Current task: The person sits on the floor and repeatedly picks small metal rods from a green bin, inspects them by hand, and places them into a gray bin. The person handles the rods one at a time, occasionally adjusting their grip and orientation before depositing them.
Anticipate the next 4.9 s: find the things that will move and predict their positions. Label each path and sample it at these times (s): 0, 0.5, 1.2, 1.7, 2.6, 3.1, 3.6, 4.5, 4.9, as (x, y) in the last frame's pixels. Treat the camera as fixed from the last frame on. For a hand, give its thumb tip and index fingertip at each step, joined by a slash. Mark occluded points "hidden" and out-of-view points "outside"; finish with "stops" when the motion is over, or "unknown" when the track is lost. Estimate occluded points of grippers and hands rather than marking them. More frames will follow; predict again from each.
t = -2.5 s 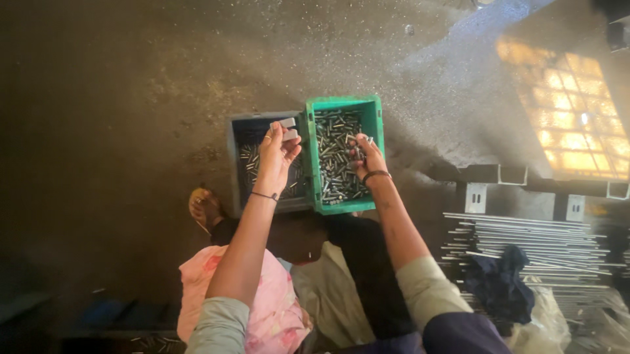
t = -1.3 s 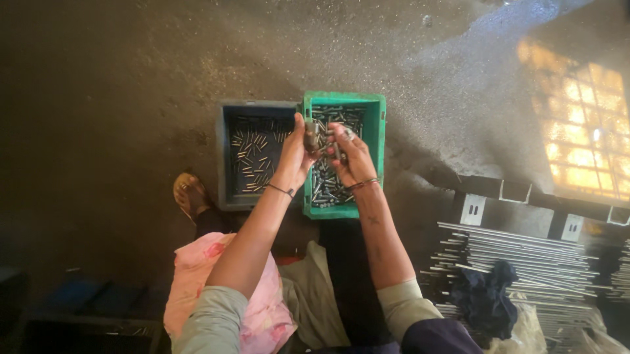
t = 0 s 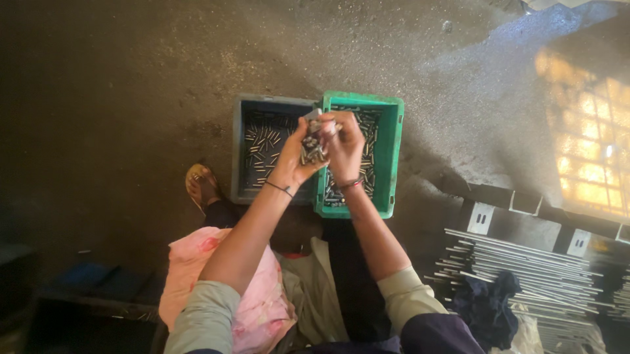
slotted metal gauge block: (313, 119) (306, 123) (299, 121) (308, 125) (299, 119) (287, 115) (304, 124) (292, 117) (306, 125)
handful of small metal rods: (313, 148) (301, 150) (293, 146) (299, 150) (292, 146) (287, 144) (295, 149) (291, 145) (298, 151)
left hand: (300, 119)/(320, 126) (290, 110)/(313, 131) (281, 109)/(296, 125) (291, 111)/(313, 124) (283, 110)/(297, 124) (270, 109)/(287, 119) (288, 111)/(311, 125) (276, 110)/(304, 118) (292, 112)/(313, 125)
right hand: (324, 123)/(324, 118) (322, 127)/(316, 121) (331, 124)/(323, 114) (322, 129)/(317, 123) (299, 144)/(309, 126) (307, 133)/(308, 130) (317, 126)/(309, 121) (316, 127)/(310, 121) (317, 127)/(314, 124)

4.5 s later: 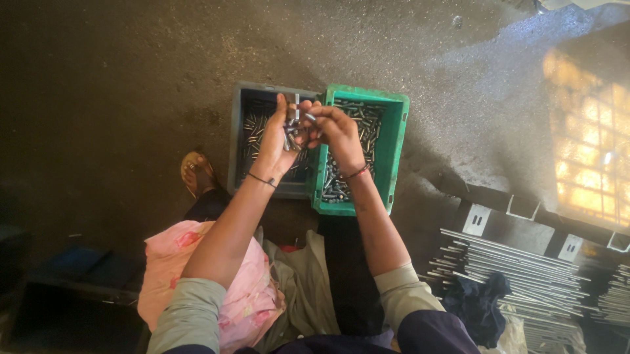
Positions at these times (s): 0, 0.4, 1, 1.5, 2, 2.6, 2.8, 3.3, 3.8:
slotted metal gauge block: (294, 106) (308, 116) (308, 114) (302, 110) (305, 114) (279, 102) (270, 97) (297, 113) (295, 109)
handful of small metal rods: (291, 136) (298, 142) (297, 144) (295, 137) (295, 142) (281, 128) (275, 124) (293, 139) (291, 134)
left hand: (278, 98)/(306, 108) (294, 102)/(315, 116) (294, 103)/(322, 109) (287, 99)/(317, 103) (290, 99)/(313, 115) (268, 92)/(281, 103) (258, 92)/(275, 98) (282, 98)/(311, 105) (281, 97)/(312, 104)
right hand: (318, 118)/(312, 112) (320, 119)/(316, 115) (311, 126)/(307, 122) (319, 122)/(318, 112) (322, 119)/(316, 111) (326, 121)/(316, 121) (306, 129)/(306, 122) (317, 118)/(310, 113) (329, 112)/(315, 120)

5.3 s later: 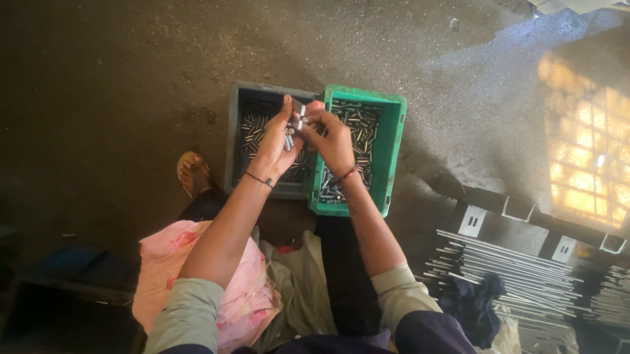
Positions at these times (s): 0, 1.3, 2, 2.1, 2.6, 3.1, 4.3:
handful of small metal rods: (289, 137) (291, 136) (291, 135) (292, 134) (296, 131) (310, 124) hidden
right hand: (304, 127)/(309, 121) (317, 121)/(312, 115) (305, 131)/(306, 124) (316, 127)/(312, 118) (328, 124)/(318, 121) (311, 130)/(306, 125) (305, 130)/(314, 120)

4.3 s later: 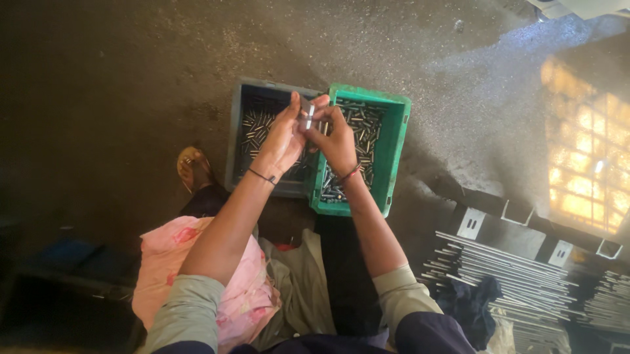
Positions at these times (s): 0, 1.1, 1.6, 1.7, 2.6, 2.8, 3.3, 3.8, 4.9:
slotted metal gauge block: (306, 115) (278, 99) (289, 105) (290, 106) (290, 106) (291, 103) (298, 107) (314, 103) (310, 119)
handful of small metal rods: hidden hidden hidden hidden (337, 164) (346, 153) (363, 142) (326, 129) (302, 143)
left hand: (289, 95)/(320, 101) (260, 92)/(280, 94) (270, 97)/(288, 106) (272, 99)/(289, 108) (274, 96)/(288, 107) (274, 97)/(290, 107) (284, 100)/(300, 110) (299, 104)/(316, 108) (298, 104)/(318, 123)
right hand: (309, 127)/(318, 117) (354, 106)/(349, 100) (330, 144)/(341, 129) (330, 151)/(339, 136) (324, 167)/(335, 159) (340, 146)/(338, 147) (377, 124)/(368, 131) (361, 115)/(341, 119) (321, 122)/(319, 117)

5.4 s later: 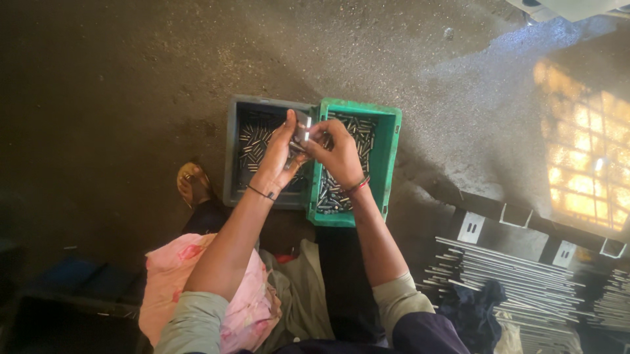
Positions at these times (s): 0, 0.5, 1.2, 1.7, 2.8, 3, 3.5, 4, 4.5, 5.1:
slotted metal gauge block: (303, 127) (297, 125) (293, 120) (288, 116) (292, 123) (295, 119) (296, 121) stops
handful of small metal rods: (295, 150) (294, 149) (290, 145) (286, 142) (288, 147) stops
left hand: (286, 113)/(304, 127) (282, 113)/(300, 125) (277, 107)/(297, 124) (273, 107)/(287, 119) (274, 106)/(292, 122) (277, 107)/(297, 122) (280, 107)/(299, 120) (283, 106)/(306, 122) (282, 108)/(299, 122) (282, 107)/(300, 125)
right hand: (307, 142)/(312, 132) (322, 132)/(320, 128) (322, 126)/(313, 127) (293, 145)/(301, 130) (301, 139)/(300, 128) (303, 133)/(304, 124) (322, 120)/(317, 107) (316, 122)/(310, 121) (304, 130)/(308, 122) (311, 128)/(311, 125)

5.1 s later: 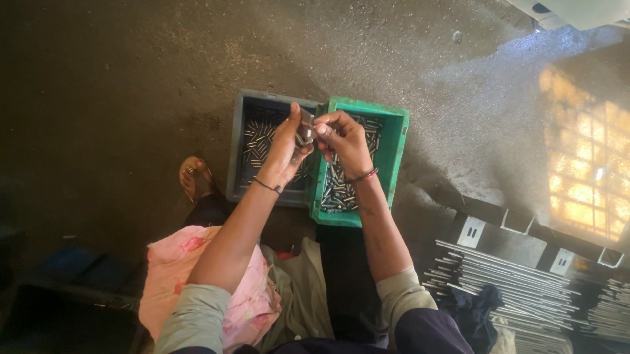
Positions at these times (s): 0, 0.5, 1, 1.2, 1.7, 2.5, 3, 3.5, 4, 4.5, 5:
slotted metal gauge block: (306, 124) (297, 119) (299, 120) (301, 121) (308, 124) (287, 113) (302, 123) (290, 116) (298, 124) stops
handful of small metal rods: (300, 145) (292, 141) (294, 140) (295, 141) (300, 145) (288, 133) (297, 142) (291, 136) (297, 137) stops
left hand: (292, 106)/(308, 124) (282, 102)/(299, 119) (281, 102)/(301, 117) (284, 102)/(301, 120) (295, 106)/(311, 123) (268, 98)/(289, 116) (286, 103)/(312, 121) (272, 100)/(292, 118) (281, 102)/(303, 120) (280, 103)/(306, 116) (283, 103)/(313, 114)
right hand: (319, 127)/(319, 125) (355, 111)/(336, 121) (320, 126)/(318, 126) (331, 125)/(326, 123) (318, 124)/(314, 120) (303, 141)/(301, 132) (319, 128)/(314, 118) (326, 122)/(316, 128) (321, 126)/(311, 121) (337, 118)/(326, 124) (320, 131)/(316, 122)

